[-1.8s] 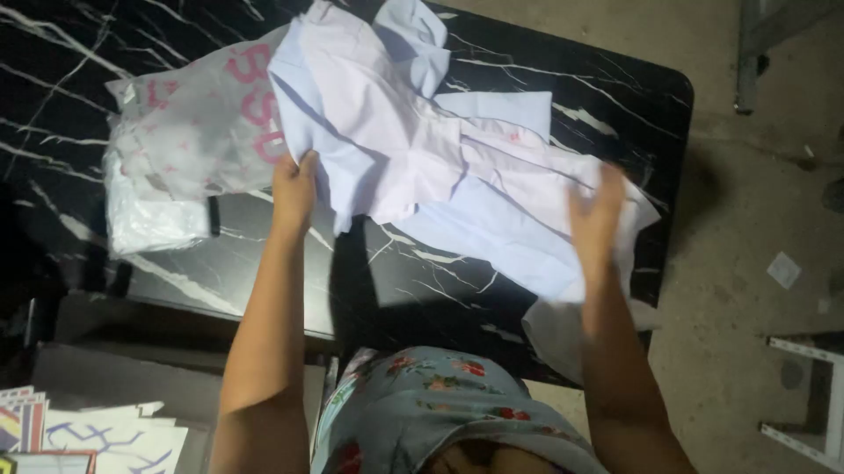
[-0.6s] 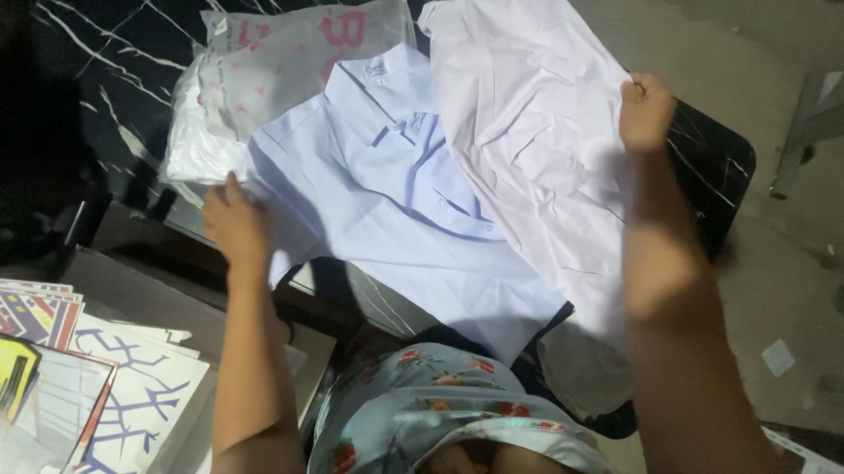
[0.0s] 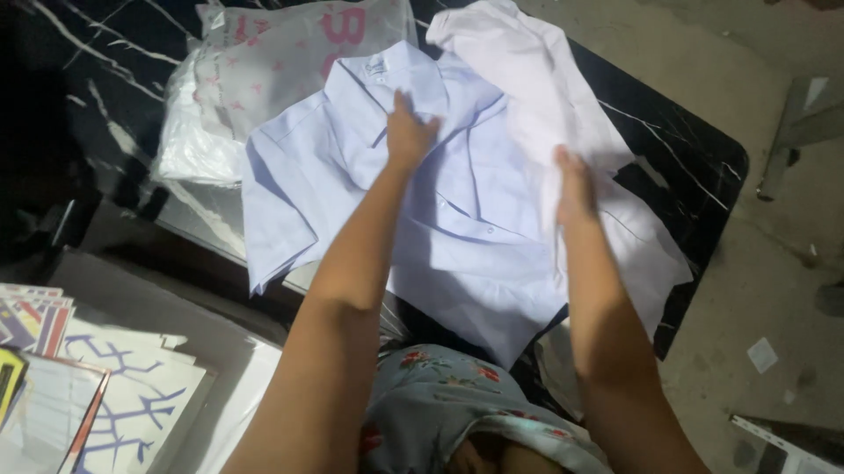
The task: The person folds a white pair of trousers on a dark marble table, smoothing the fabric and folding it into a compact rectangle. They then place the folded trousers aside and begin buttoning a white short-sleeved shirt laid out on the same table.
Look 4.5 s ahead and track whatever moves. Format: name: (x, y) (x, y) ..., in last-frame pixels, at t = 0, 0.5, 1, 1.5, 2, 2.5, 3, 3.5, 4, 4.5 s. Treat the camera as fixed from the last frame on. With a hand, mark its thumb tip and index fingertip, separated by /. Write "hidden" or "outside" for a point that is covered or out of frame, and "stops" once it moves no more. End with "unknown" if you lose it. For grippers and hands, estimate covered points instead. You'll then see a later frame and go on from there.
white short-sleeved shirt: (580, 158) (615, 186) (594, 203) (600, 217) (572, 199) (540, 180) (526, 194) (465, 199) stops
light blue collared shirt: (422, 211) (425, 201) (412, 197) (419, 174) (301, 107) stops
left hand: (434, 119)/(406, 97) (341, 107)/(332, 98) (327, 46)/(321, 36) (270, 43)/(237, 28) (419, 109)/(421, 108) (422, 82)/(422, 66) (442, 150)/(436, 112) (297, 209)/(284, 209) (379, 161)/(382, 142) (495, 210)/(489, 176)
right hand: (559, 149)/(553, 148) (668, 200)/(648, 175) (565, 220)/(569, 212) (568, 227)/(573, 221) (494, 234)/(496, 218) (561, 195)/(606, 172) (393, 270)/(380, 258) (513, 194)/(525, 175) (607, 100)/(611, 86) (609, 213)/(642, 200)

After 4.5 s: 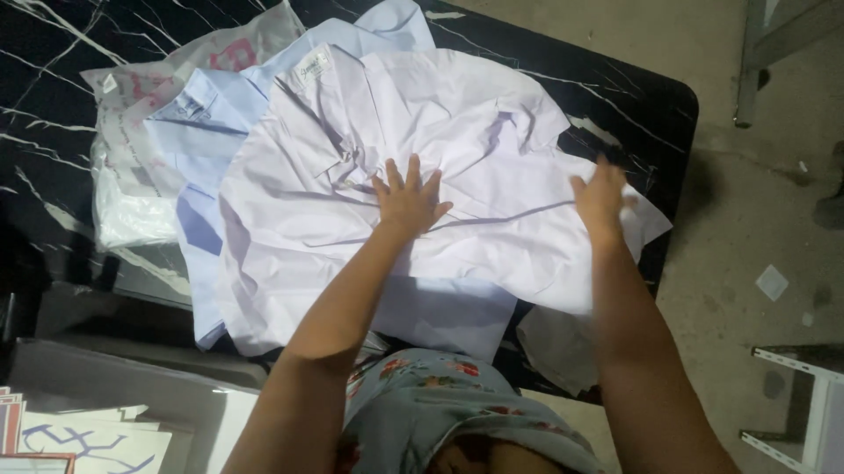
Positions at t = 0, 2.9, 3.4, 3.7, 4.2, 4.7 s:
white short-sleeved shirt: (429, 198) (464, 107) (440, 211) (435, 204) (441, 210) (446, 191)
left hand: (451, 203)/(439, 169) (234, 58)/(248, 42) (306, 163)/(300, 151) (313, 288)/(285, 295) (276, 201)/(262, 201) (447, 268)/(411, 226)

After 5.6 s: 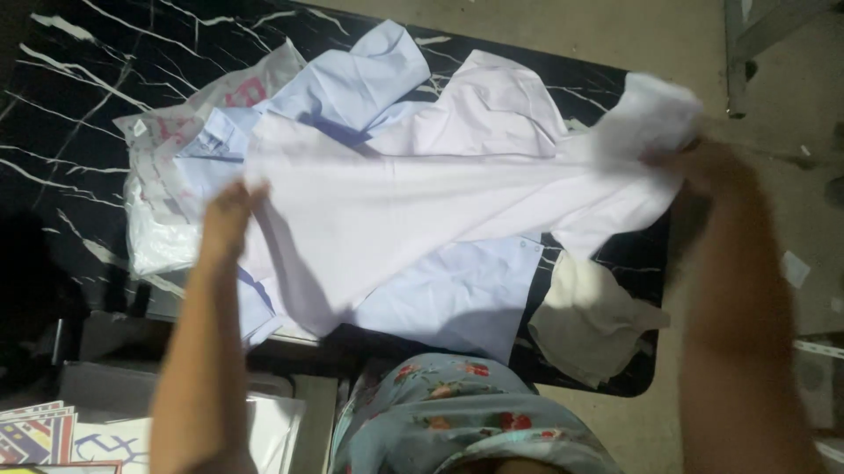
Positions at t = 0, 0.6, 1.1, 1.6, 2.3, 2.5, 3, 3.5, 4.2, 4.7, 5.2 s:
white short-sleeved shirt: (448, 191) (445, 29) (450, 40) (436, 165) (432, 175) (431, 178) (404, 193) (413, 188) (413, 189) (412, 195) (419, 160)
right hand: (641, 160)/(661, 146) (815, 127)/(824, 119) (726, 215)/(742, 208) (671, 254)/(692, 253) (682, 302)/(677, 291) (691, 323)/(681, 312) (657, 342)/(641, 329) (628, 267)/(604, 292) (635, 266)/(644, 263) (619, 310)/(630, 323) (657, 123)/(651, 126)

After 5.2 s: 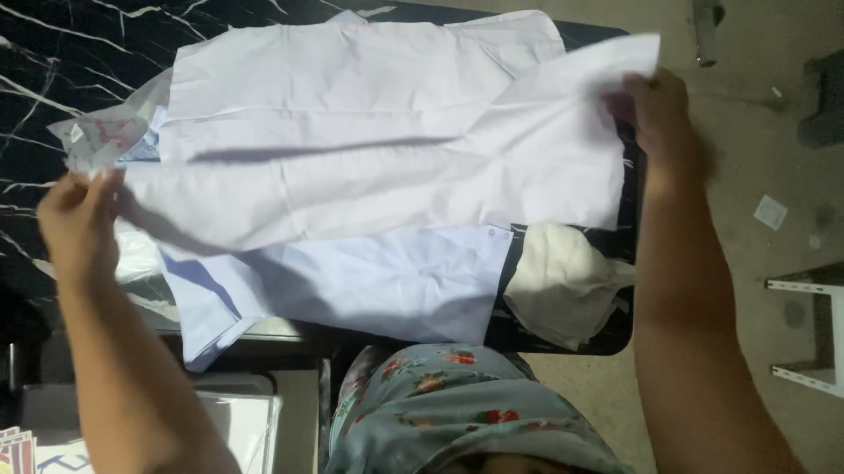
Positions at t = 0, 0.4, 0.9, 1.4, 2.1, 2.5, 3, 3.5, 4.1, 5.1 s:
white short-sleeved shirt: (382, 138) (379, 136) (382, 140) (389, 106) (394, 153) (393, 156) (384, 161) (380, 167) (384, 153) (406, 153)
left hand: (113, 179)/(115, 190) (171, 189)/(140, 179) (184, 238)/(179, 248) (86, 161)/(90, 167) (198, 264)/(198, 267) (195, 236)/(154, 238) (395, 140)/(396, 146) (473, 152)/(476, 141) (477, 156)/(455, 139) (292, 217)/(266, 185)
right hand: (622, 77)/(616, 81) (609, 159)/(611, 163) (591, 232)/(603, 209) (690, 90)/(692, 93) (608, 214)/(620, 212) (622, 123)/(621, 131) (584, 77)/(586, 82) (602, 154)/(601, 152) (592, 138)/(594, 146) (537, 183)/(557, 157)

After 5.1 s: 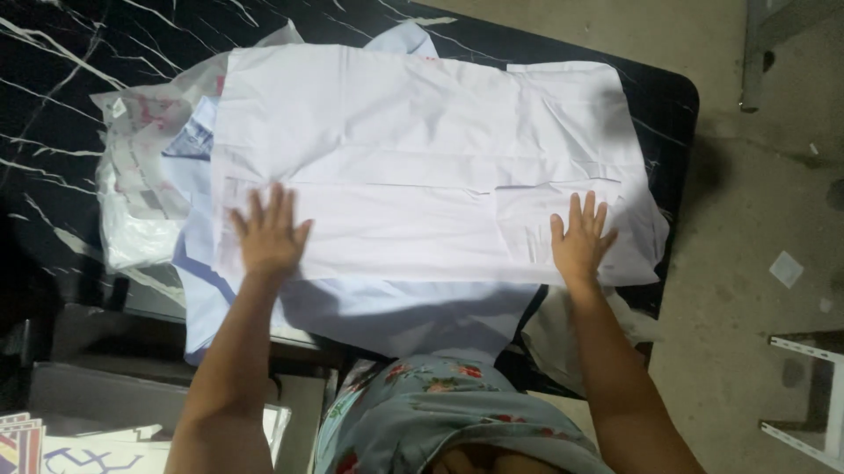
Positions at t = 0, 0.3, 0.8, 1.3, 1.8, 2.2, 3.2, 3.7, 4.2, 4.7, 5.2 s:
white short-sleeved shirt: (429, 171) (421, 178) (423, 182) (426, 182) (419, 189) (418, 197) (421, 193) (417, 202) (419, 222) (413, 218) (404, 213)
left hand: (311, 221)/(290, 187) (294, 218)/(253, 193) (378, 225)/(364, 191) (377, 220)/(364, 186) (395, 213)/(382, 178) (308, 197)/(285, 167) (349, 89)/(341, 66) (195, 99)/(194, 103) (197, 239)/(201, 222) (216, 244)/(223, 210) (199, 167)/(185, 184)
right hand: (554, 217)/(577, 194) (543, 215)/(569, 193) (534, 224)/(556, 194) (538, 204)/(556, 181) (530, 184)/(548, 158) (601, 153)/(613, 143) (669, 66)/(665, 69) (690, 92)/(691, 89) (659, 207)/(662, 207) (635, 223)/(625, 234) (626, 164)/(623, 177)

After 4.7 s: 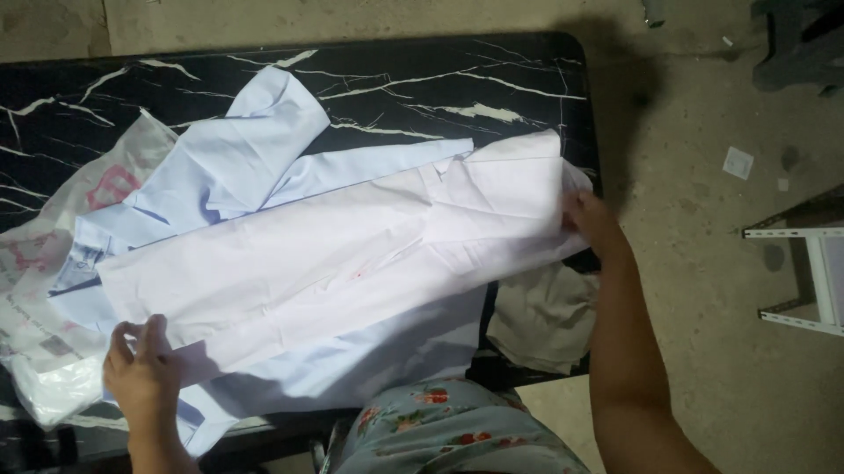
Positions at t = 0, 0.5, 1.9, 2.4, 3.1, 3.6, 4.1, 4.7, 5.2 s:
white short-sleeved shirt: (356, 257) (350, 249) (344, 241) (345, 244) (346, 237) (365, 229) (357, 235) (346, 240) (353, 238)
left hand: (162, 356)/(155, 321) (126, 280)/(119, 300) (439, 213)/(445, 216) (425, 206)/(428, 210) (419, 219)/(406, 183) (304, 246)/(266, 224) (374, 205)/(353, 176) (213, 260)/(181, 237) (221, 259)/(187, 235)
right hand: (566, 194)/(563, 205) (546, 133)/(549, 146) (538, 179)/(541, 160) (522, 169)/(528, 155) (471, 165)/(479, 137) (506, 155)/(516, 129) (416, 204)/(417, 177) stops

